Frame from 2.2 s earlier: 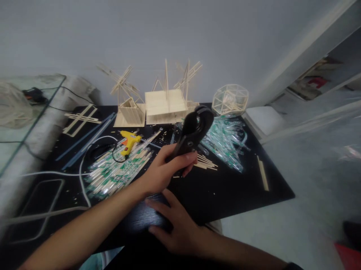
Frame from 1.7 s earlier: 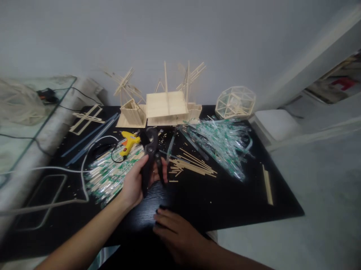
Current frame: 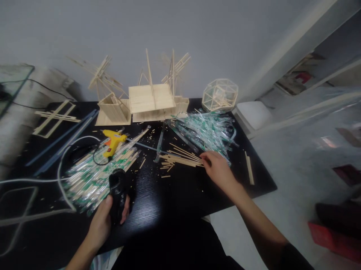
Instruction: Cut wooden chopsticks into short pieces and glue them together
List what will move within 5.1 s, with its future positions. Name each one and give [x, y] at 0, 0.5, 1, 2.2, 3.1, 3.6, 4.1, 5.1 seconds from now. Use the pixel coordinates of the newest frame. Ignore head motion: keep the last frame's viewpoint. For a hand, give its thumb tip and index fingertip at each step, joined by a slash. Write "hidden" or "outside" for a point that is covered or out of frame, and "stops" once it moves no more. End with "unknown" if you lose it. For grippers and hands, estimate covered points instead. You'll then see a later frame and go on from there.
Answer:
black cutting shears: [118, 191] [133, 183] [133, 178] [133, 180] [137, 179] [137, 178] [138, 178] [75, 166]
long wooden stick: hidden hidden hidden [186, 154] [179, 146] [187, 153] hidden hidden
left hand: [113, 194]/[126, 211] [117, 191]/[129, 208] [117, 190]/[130, 205] [115, 190]/[130, 205] [116, 189]/[131, 202] [118, 187]/[132, 202] [119, 187]/[133, 200] [75, 182]/[77, 185]
right hand: [204, 159]/[200, 160] [204, 166]/[200, 164] [201, 166]/[200, 168] [201, 162]/[199, 163] [190, 169]/[188, 168] [202, 161]/[200, 164] [190, 169]/[188, 171] [184, 164]/[183, 167]

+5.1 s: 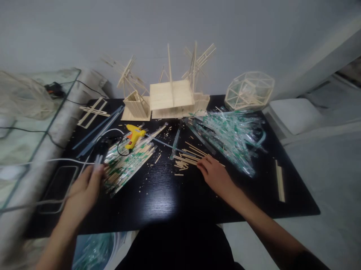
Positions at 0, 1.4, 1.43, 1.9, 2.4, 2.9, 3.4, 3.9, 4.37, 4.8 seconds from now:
black cutting shears: [100, 156] hidden hidden [107, 170] stops
yellow hot glue gun: [135, 134] [136, 133] [135, 133] [128, 132] [121, 133] [141, 136] [153, 154] [149, 159] [154, 163] [153, 172]
bunch of cut wooden sticks: [194, 155] [194, 154] [194, 154] [196, 154] [196, 154] [196, 154] [196, 156] [199, 154] [202, 155] [203, 155]
left hand: [103, 167]/[104, 170] [142, 142]/[132, 134] [142, 141]/[132, 134] [132, 138]/[123, 130] [126, 138]/[119, 132] [139, 141]/[141, 136] [157, 156]/[158, 166] [154, 164]/[153, 167] [159, 169]/[157, 175] [158, 178]/[155, 185]
right hand: [199, 164]/[197, 167] [200, 165]/[198, 167] [200, 165]/[198, 167] [200, 165]/[197, 165] [202, 164]/[196, 163] [202, 163]/[197, 163] [203, 163]/[198, 163] [211, 166]/[204, 162] [225, 168]/[216, 162] [209, 178]/[208, 182]

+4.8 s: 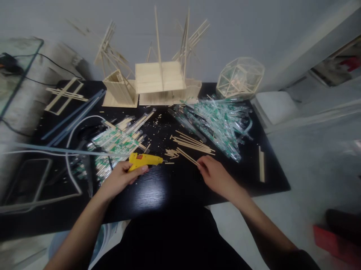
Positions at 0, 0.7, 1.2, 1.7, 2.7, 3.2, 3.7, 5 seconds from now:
yellow hot glue gun: [142, 161] [138, 160] [136, 161] [136, 161] [136, 161] [135, 160] [134, 160] [129, 160]
long wooden stick: [189, 157] [193, 168] [185, 159] [180, 167] [179, 160] [184, 171] stops
long wooden stick: hidden [198, 155] [186, 159] [186, 165] [184, 166] [188, 159] [190, 166] hidden
left hand: [148, 168]/[144, 175] [145, 167]/[140, 176] [144, 168]/[139, 177] [143, 168]/[138, 177] [144, 168]/[137, 178] [143, 169]/[140, 176] [143, 168]/[137, 178] [138, 167]/[140, 172]
right hand: [199, 165]/[198, 169] [200, 160]/[199, 160] [190, 164]/[191, 167] [181, 167]/[183, 171] [184, 168]/[183, 167] [189, 160]/[187, 161] [192, 170]/[192, 171] [171, 161]/[169, 165]

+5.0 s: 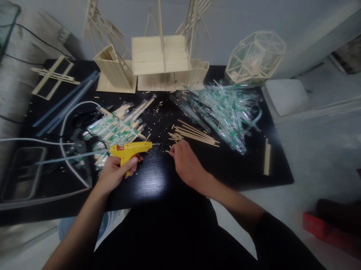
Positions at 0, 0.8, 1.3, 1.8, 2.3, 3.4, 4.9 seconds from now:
yellow hot glue gun: [128, 151] [130, 158] [129, 157] [129, 157] [131, 151] [114, 135] [114, 135]
long wooden stick: hidden hidden hidden hidden [192, 169] [185, 154] [187, 154]
short wooden piece: [169, 151] [166, 153] [166, 154] [167, 155] [175, 150] [176, 155] [174, 148]
left hand: [137, 158]/[140, 163] [138, 164]/[140, 164] [136, 162]/[136, 168] [137, 162]/[133, 170] [141, 159]/[135, 168] [176, 159]/[173, 156] [171, 152]/[173, 150]
right hand: [173, 152]/[170, 156] [168, 155]/[166, 156] [168, 156]/[167, 156] [168, 156]/[167, 157] [176, 151]/[176, 150] [175, 155]/[176, 154] [187, 154]/[183, 154]

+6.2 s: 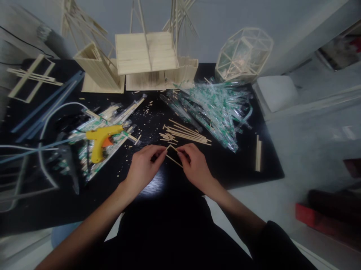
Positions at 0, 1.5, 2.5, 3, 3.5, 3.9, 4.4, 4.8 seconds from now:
long wooden stick: [179, 153] [179, 154] [177, 154] [180, 160] [181, 166] [182, 165] stops
left hand: [165, 152]/[167, 151] [163, 156]/[165, 152] [161, 153]/[160, 150] [162, 153]/[162, 150] [162, 152]/[161, 150] [161, 152]/[161, 150] [160, 151]/[160, 150] [158, 150]/[157, 149]
right hand: [180, 152]/[175, 152] [179, 151]/[174, 151] [175, 153]/[171, 151] [175, 155]/[168, 147] [172, 155]/[167, 145] [173, 155]/[167, 145] [172, 155]/[166, 147] [173, 153]/[169, 148]

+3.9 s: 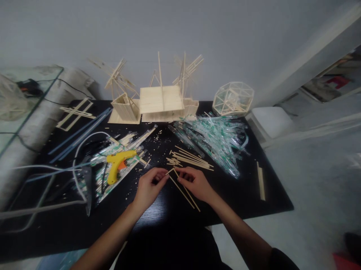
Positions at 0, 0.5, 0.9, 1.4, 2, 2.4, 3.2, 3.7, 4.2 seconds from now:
long wooden stick: [187, 190] [188, 190] [188, 188] [184, 160] [176, 130] [188, 127] [192, 125] [194, 128] [187, 136]
short wooden piece: [170, 171] [170, 171] [168, 171] [147, 151] [152, 121] [163, 131] [169, 137] [166, 133] [172, 139]
left hand: [168, 175]/[168, 173] [167, 174]/[167, 173] [165, 173]/[165, 173] [141, 147]/[146, 160] [148, 126]/[144, 121] [161, 134]/[158, 131] [168, 137]/[167, 139] [161, 134]/[160, 135] [167, 139]/[167, 141]
right hand: [178, 179]/[173, 169] [178, 179]/[173, 170] [179, 177]/[175, 172] [172, 150]/[169, 144] [172, 131]/[168, 128] [169, 132]/[169, 132] [178, 124]/[180, 135] [171, 129]/[175, 138] [173, 136]/[173, 150]

